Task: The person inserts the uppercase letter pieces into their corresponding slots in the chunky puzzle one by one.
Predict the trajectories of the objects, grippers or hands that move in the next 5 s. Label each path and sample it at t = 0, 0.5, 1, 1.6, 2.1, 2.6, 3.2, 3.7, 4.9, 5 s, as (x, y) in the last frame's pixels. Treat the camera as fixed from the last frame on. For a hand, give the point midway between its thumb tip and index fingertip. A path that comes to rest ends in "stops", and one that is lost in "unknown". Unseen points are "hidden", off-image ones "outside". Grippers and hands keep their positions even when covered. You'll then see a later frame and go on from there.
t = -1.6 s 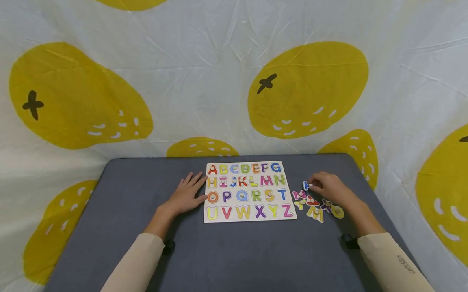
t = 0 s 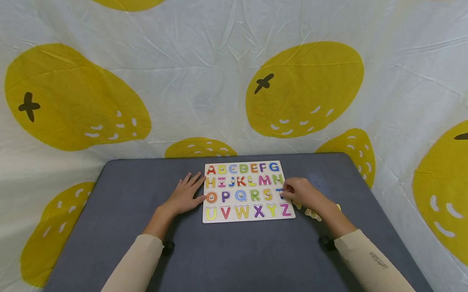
yellow letter U piece: (339, 207) (339, 207) (339, 207) (334, 209) (334, 208) (304, 199) (258, 201) (218, 210) (209, 213) (210, 214)
right hand: (288, 195) (308, 194) (329, 203) (339, 212) (340, 209) (310, 201) (264, 204) (225, 211) (216, 215) (219, 213)

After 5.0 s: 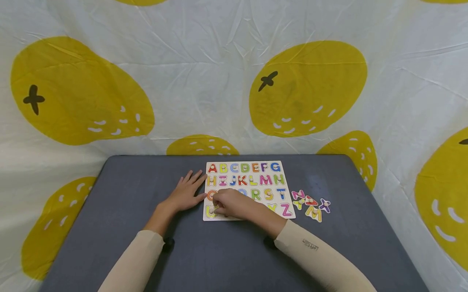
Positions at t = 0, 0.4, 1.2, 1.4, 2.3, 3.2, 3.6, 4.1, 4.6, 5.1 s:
red letter V piece: (311, 200) (311, 200) (310, 200) (310, 199) (304, 196) (259, 204) (240, 208) (226, 210) stops
right hand: (220, 211) (254, 199) (312, 201) (315, 202) (310, 199) (264, 205) (244, 209) (230, 210) (229, 210) (236, 206)

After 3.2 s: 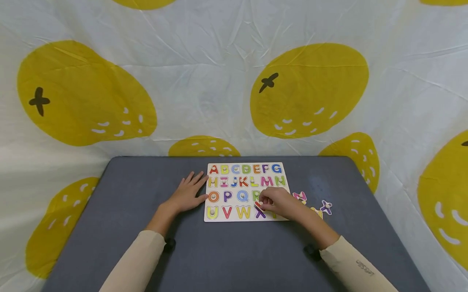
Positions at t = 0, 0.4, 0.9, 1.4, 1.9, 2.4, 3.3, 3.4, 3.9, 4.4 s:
red letter V piece: (260, 206) (240, 210) (227, 211) stops
orange-yellow letter W piece: (317, 213) (317, 213) (317, 213) (317, 213) (317, 213) (317, 213) (315, 215) (315, 215) (315, 215) (298, 209)
right hand: (265, 207) (245, 210) (231, 211) (230, 212) (237, 208) (274, 200) (319, 213) (319, 214) (319, 215) (304, 209)

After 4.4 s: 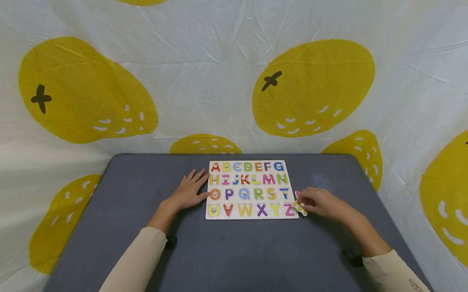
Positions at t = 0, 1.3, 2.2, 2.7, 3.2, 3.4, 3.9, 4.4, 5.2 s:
orange-yellow letter W piece: (300, 208) (244, 209) stops
right hand: (306, 208) (251, 212) (248, 212) (259, 206) (295, 198) (305, 196) (317, 195) (330, 199) (332, 205)

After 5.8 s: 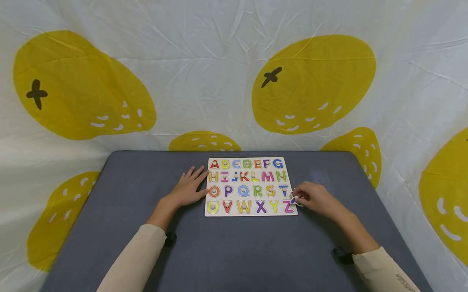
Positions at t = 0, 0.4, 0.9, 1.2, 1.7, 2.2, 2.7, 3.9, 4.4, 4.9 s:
purple letter X piece: (295, 200) (273, 202) (261, 206) stops
yellow letter Y piece: (301, 200) (301, 200) (301, 200) (301, 200) (301, 200) (301, 201) (301, 201) (292, 203) (278, 205) (274, 205)
right hand: (300, 200) (277, 202) (264, 207) (264, 208) (269, 204) (298, 198) (308, 200) (299, 205) (286, 209) (281, 209)

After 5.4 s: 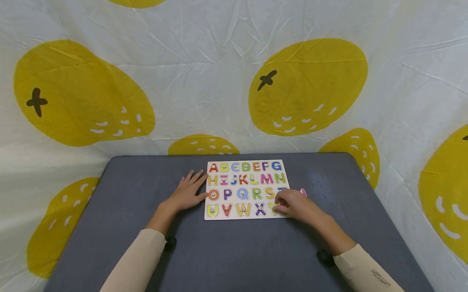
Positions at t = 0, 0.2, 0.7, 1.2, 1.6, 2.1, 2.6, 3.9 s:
pink letter Z piece: (303, 192) (303, 192) (303, 192) (298, 193) (298, 192) (295, 199) (289, 208) hidden
right hand: (280, 209) (288, 202) (305, 194) (305, 194) (306, 194) (301, 201) (293, 209) unknown

